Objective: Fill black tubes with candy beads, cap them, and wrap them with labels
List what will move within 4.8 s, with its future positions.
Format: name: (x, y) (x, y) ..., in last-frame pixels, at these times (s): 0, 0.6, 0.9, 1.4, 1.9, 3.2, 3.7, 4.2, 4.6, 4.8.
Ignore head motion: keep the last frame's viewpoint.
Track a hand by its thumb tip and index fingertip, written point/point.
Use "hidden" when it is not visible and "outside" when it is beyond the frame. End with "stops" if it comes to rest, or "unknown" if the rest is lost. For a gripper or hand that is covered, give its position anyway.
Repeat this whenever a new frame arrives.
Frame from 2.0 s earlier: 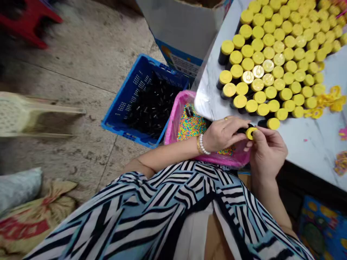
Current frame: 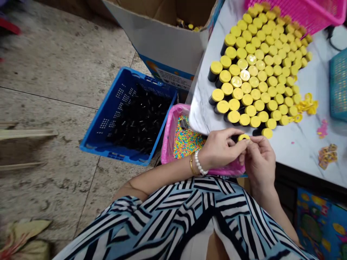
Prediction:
black tube: (236, 137) (238, 139) (246, 144) (258, 149) (274, 133) stops
yellow flip cap: (244, 138) (244, 139) (243, 147) (269, 149) (279, 131) stops
black tube: hidden hidden hidden hidden hidden (234, 166) (241, 142) stops
yellow flip cap: hidden hidden hidden hidden hidden hidden (299, 114) (305, 122) (276, 140) (275, 145)
yellow flip cap: hidden hidden hidden hidden hidden hidden (293, 116) (293, 122) (296, 125) (296, 125)
pink basket of candy beads: (198, 143) (198, 143) (198, 143) (198, 143) (208, 145) (202, 142) stops
left hand: (248, 145)/(246, 136) (240, 145)/(246, 134) (243, 149)/(250, 140) (229, 156)/(232, 147) (185, 123)/(189, 115) (235, 173)/(243, 160) (242, 150)/(243, 137) (244, 150)/(247, 137) stops
right hand: (247, 141)/(250, 141) (255, 148)/(247, 142) (244, 141)/(249, 142) (259, 150)/(269, 146) (274, 141)/(282, 134) (273, 141)/(272, 138) (298, 114)/(302, 116) (302, 121)/(314, 118) (275, 149)/(279, 140) (273, 151)/(283, 139)

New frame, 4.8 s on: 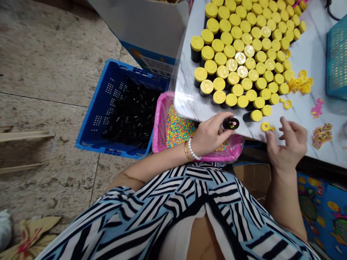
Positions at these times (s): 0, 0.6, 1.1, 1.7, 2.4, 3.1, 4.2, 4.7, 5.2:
black tube: (230, 123) (227, 126) (229, 126) (228, 126) (230, 124) (231, 129) (275, 128) (274, 112) (274, 112)
yellow flip cap: (266, 127) (237, 127) (237, 126) (236, 125) (237, 126) (236, 126) (283, 126) (281, 110) (281, 110)
yellow flip cap: (287, 104) (287, 104) (287, 104) (287, 104) (287, 104) (287, 104) (287, 104) (289, 101) (283, 147)
left hand: (233, 131)/(233, 118) (234, 131)/(235, 121) (230, 130)/(237, 121) (230, 131)/(237, 121) (236, 121)/(240, 122) (236, 124)/(242, 125) (239, 149)/(244, 138) (206, 139)/(209, 135) (214, 145)/(212, 144)
right hand: (264, 133)/(274, 120) (230, 131)/(240, 118) (230, 132)/(240, 122) (231, 130)/(240, 120) (231, 132)/(239, 120) (236, 127)/(243, 130) (268, 124)/(275, 123) (285, 102)/(289, 102) (278, 148)/(282, 144)

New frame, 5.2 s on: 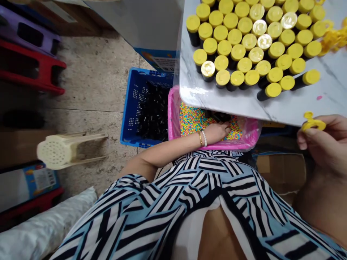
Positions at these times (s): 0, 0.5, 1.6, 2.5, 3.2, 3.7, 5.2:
black tube: (227, 130) (227, 132) (233, 108) (233, 107) (219, 100) (210, 95) (213, 88)
yellow flip cap: (313, 125) (296, 129) (241, 109) (239, 107) (233, 107) (214, 88) (215, 81)
left hand: (228, 133)/(227, 132) (228, 137)/(232, 130) (237, 112)/(240, 100) (241, 106)/(244, 98) (236, 113)/(242, 99) (215, 96)/(207, 91) (227, 125)/(233, 118)
right hand: (305, 127)/(312, 122) (289, 134)/(298, 117) (248, 103)/(254, 110) (243, 101)/(250, 105) (235, 101)/(243, 103) (244, 114)/(250, 117) unknown

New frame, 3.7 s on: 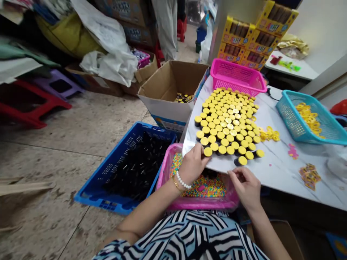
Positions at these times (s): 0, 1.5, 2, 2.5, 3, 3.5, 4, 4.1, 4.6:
black tube: hidden (214, 182) (219, 181) (223, 189) (218, 185) (226, 166) stops
yellow flip cap: hidden hidden hidden (275, 187) (255, 183) (232, 172) (231, 167) stops
left hand: (208, 156)/(203, 152) (215, 180)/(220, 174) (218, 184)/(218, 184) (223, 193)/(228, 186) (221, 192)/(223, 183) (224, 169)/(226, 162) stops

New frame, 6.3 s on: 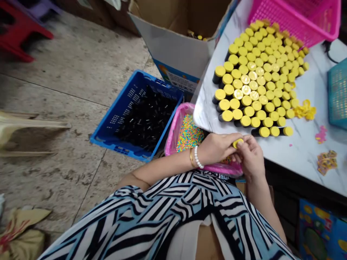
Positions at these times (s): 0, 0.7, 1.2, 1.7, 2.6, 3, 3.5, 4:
black tube: (226, 130) (212, 115) stops
yellow flip cap: (238, 143) (216, 111) stops
black tube: hidden hidden (208, 144) (212, 147) (221, 154) (225, 155) hidden hidden
left hand: (237, 146)/(240, 136) (203, 137)/(202, 136) (203, 147)/(206, 142) (218, 152)/(217, 156) (220, 159)/(225, 153) (223, 155)/(229, 153) (216, 158)/(217, 159) (217, 156)/(216, 157)
right hand: (239, 140)/(243, 141) (319, 127)/(321, 125) unknown

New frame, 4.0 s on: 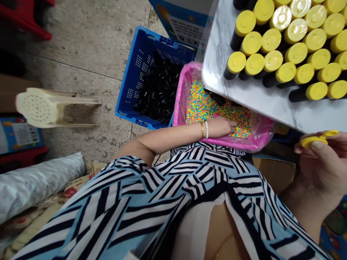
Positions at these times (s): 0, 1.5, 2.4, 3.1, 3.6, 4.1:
black tube: hidden (258, 100) (257, 96) (257, 97) (258, 106) (220, 100)
yellow flip cap: (314, 142) (270, 99) (269, 96) (268, 97) (267, 104) (232, 96)
left hand: (233, 131)/(232, 132) (259, 104)/(267, 89) (275, 90)/(269, 90) (269, 105)/(275, 85) (264, 108)/(281, 95) (232, 95)/(236, 77)
right hand: (310, 142)/(328, 137) (274, 91)/(280, 103) (279, 86)/(280, 99) (280, 88)/(276, 99) (271, 99)/(275, 106) (262, 119)/(264, 121)

